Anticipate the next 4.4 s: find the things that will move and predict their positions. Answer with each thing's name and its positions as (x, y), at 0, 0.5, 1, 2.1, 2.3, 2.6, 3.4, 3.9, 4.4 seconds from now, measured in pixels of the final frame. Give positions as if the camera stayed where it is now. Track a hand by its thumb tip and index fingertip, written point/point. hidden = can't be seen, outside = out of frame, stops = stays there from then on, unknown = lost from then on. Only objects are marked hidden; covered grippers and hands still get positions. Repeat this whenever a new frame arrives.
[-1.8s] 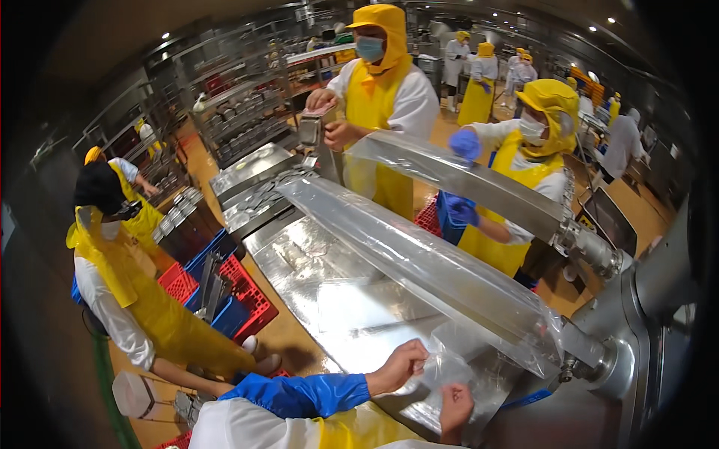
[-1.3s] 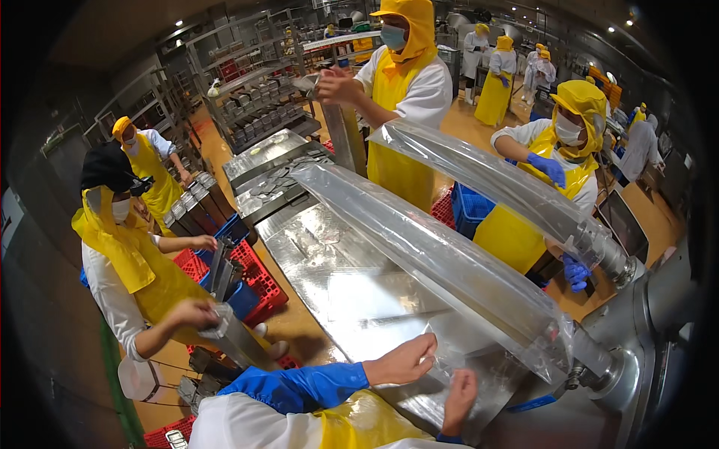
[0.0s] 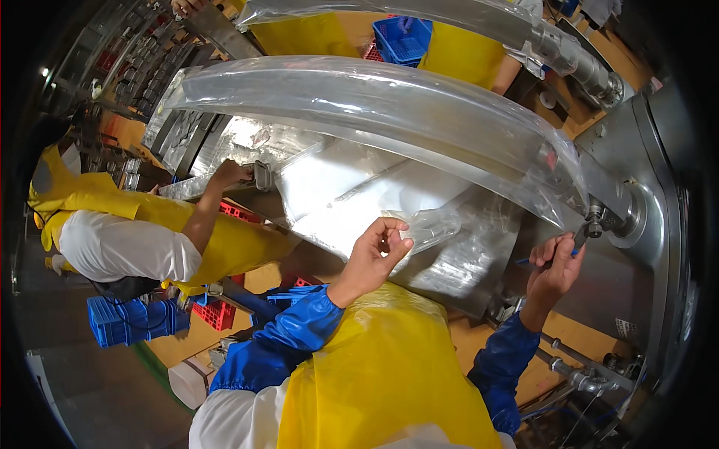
blue-handled valve lever: (553, 254) (560, 256) (561, 257) (562, 258) (562, 256) (560, 259) (556, 258) (527, 240) (514, 226)
clear plastic liner bag: (425, 229) (426, 213) (434, 219) (464, 199) (471, 198) hidden hidden (487, 204) (384, 170)
left hand: (410, 243)/(405, 230) (401, 231)/(397, 216) (411, 227)/(408, 204) (461, 217)/(446, 184) (469, 224)/(456, 189) (494, 231)/(479, 198) (502, 240)/(494, 197) (471, 222)/(467, 192) (380, 165)/(367, 152)
right hand: (569, 239)/(562, 238) (566, 240)/(558, 242) (563, 241)/(557, 238) (560, 241)/(551, 246) (557, 237)/(550, 244) (568, 239)/(562, 235) (564, 235)/(560, 232) (558, 237)/(544, 231) (576, 238)/(555, 224)

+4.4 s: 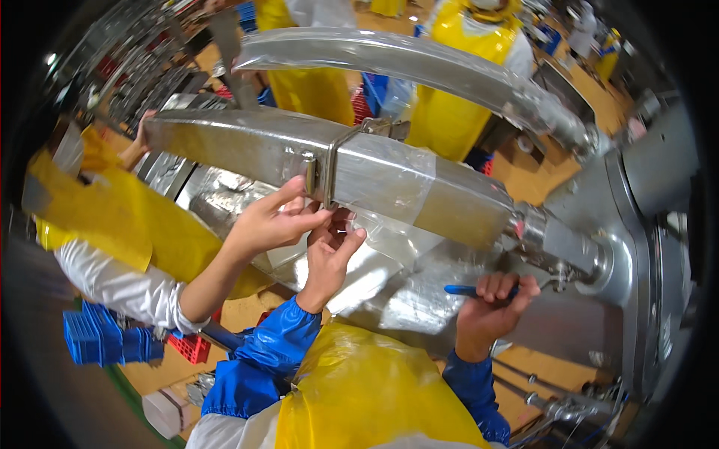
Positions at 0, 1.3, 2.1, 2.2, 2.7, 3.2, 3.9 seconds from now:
blue-handled valve lever: (481, 291) (513, 310) stops
clear plastic liner bag: (365, 233) (425, 265) (374, 264) (347, 253) (257, 150) (315, 140) (347, 136)
left hand: (362, 229)/(351, 215) (403, 293)/(398, 259) (350, 284)/(351, 285) (317, 265)/(321, 270) (192, 128)/(199, 129) (303, 162)/(298, 163) (512, 237)/(504, 233)
right hand: (541, 294)/(522, 282) (542, 285)/(532, 268) (387, 247)/(386, 250) (353, 223)/(352, 227) (266, 156)/(263, 161) (335, 163)/(332, 169) (438, 310)/(436, 315)

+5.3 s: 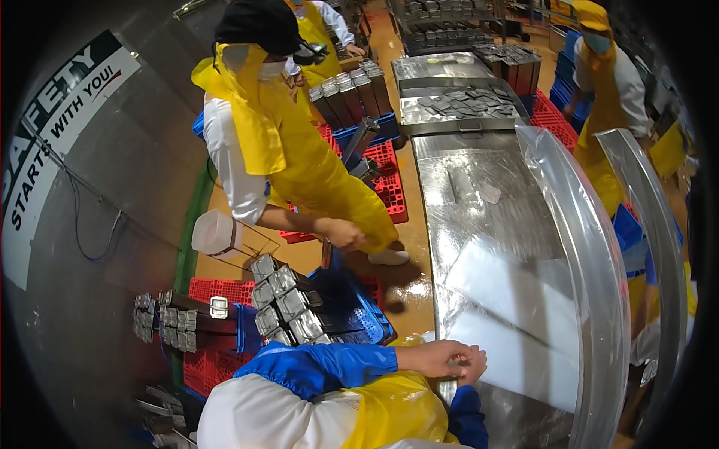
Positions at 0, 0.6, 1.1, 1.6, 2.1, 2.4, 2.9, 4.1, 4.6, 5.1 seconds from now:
clear plastic liner bag: (477, 331) (493, 354) (524, 416) (516, 434) (516, 431) (521, 425) (524, 422) outside outside outside
left hand: (465, 373)/(469, 360) (477, 364)/(459, 354) (499, 416)/(493, 406) (484, 414)/(497, 419) (489, 402)/(486, 397) (511, 386)/(506, 383) (512, 389)/(507, 388) outside/(551, 439) outside (548, 430)/(556, 411)
right hand: (458, 352)/(469, 352) (485, 366)/(486, 366) (485, 419)/(493, 420) (487, 432)/(499, 432) (499, 443)/(504, 448) (491, 429)/(494, 431) (519, 446)/(511, 436) outside outside outside

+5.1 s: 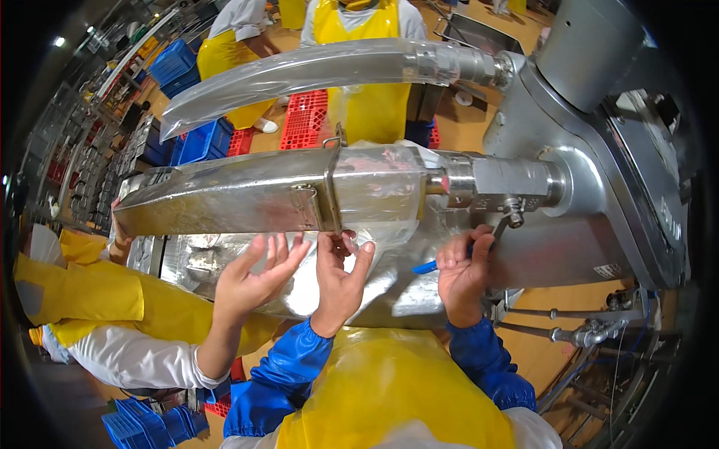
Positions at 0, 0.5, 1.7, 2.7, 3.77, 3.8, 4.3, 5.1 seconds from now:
blue-handled valve lever: (447, 260) (439, 261) (484, 258) stops
clear plastic liner bag: (376, 238) (361, 240) (398, 256) (304, 252) (215, 197) (218, 197) (254, 190) (305, 188)
left hand: (371, 244)/(352, 235) (348, 263)/(330, 239) (388, 276)/(370, 246) (253, 267)/(259, 264) (258, 213)/(253, 210) (259, 211)/(255, 209) (421, 206)/(413, 206) (364, 327)/(363, 312)
right hand: (492, 240)/(476, 233) (502, 233)/(483, 233) (506, 229)/(492, 214) (285, 224)/(291, 227) (312, 182)/(300, 189) (325, 191)/(314, 198) (474, 312)/(470, 314) (344, 287)/(352, 288)

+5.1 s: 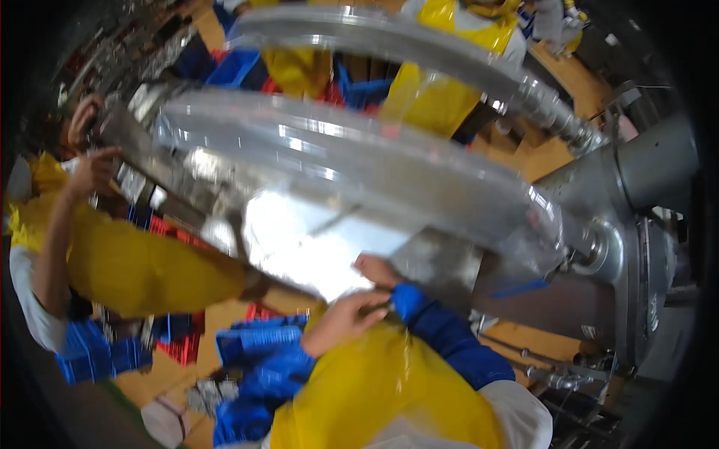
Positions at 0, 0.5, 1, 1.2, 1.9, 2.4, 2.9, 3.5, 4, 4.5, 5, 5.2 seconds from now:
clear plastic liner bag: (343, 258) (352, 255) (364, 233) (384, 240) (405, 257) (401, 257) (398, 249) (406, 254) (413, 258) (427, 275) (425, 261) (432, 246)
left hand: (386, 314)/(386, 299) (329, 285)/(328, 274) (338, 233)/(330, 239) (367, 245)/(357, 250) (393, 286)/(396, 280) (377, 291)/(369, 290) (362, 256)/(364, 259) (382, 262)/(379, 263) (401, 267)/(396, 247) (418, 284)/(416, 267) (415, 267)/(404, 237) (426, 248)/(408, 208)
right hand: (352, 265)/(357, 268) (338, 274)/(338, 270) (365, 259)/(367, 257) (382, 269)/(387, 262) (425, 287)/(428, 278) (430, 276)/(437, 271) (409, 287)/(411, 282) (460, 276)/(447, 273) (532, 272)/(517, 274) (533, 270)/(519, 270) (536, 270)/(528, 267) (531, 266)/(524, 266)

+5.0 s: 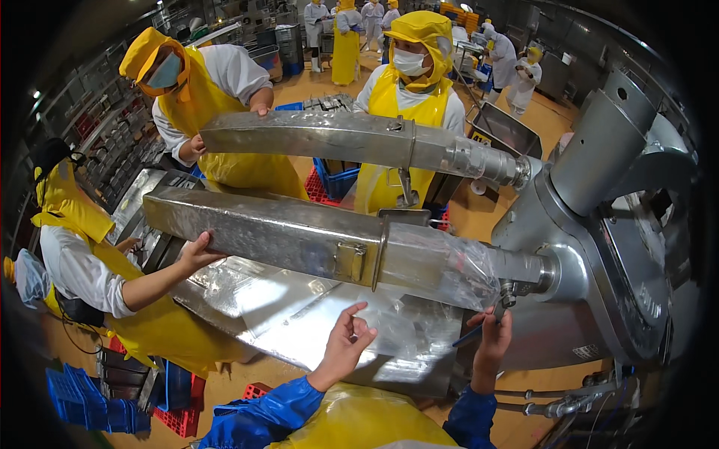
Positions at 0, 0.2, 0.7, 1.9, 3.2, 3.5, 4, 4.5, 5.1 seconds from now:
blue-handled valve lever: (479, 328) (478, 332) (479, 331) (459, 328) (504, 325) (481, 328) (473, 333) stops
clear plastic liner bag: (393, 328) (395, 313) (431, 323) (433, 314) (371, 344) (382, 341) (364, 356) (250, 284) (202, 210)
left hand: (376, 331)/(365, 307) (380, 312)/(363, 281) (427, 319)/(414, 302) (435, 328)/(424, 310) (371, 351)/(367, 321) (385, 350)/(380, 323) (353, 353)/(346, 337) (222, 283)/(229, 283) (230, 233)/(231, 234)
right hand: (493, 314)/(488, 314) (489, 312)/(484, 314) (486, 313)/(484, 313) (475, 315)/(473, 313) (493, 309)/(494, 304) (488, 306)/(493, 301) (365, 362)/(367, 357) (262, 258)/(263, 264) (254, 205)/(250, 211)

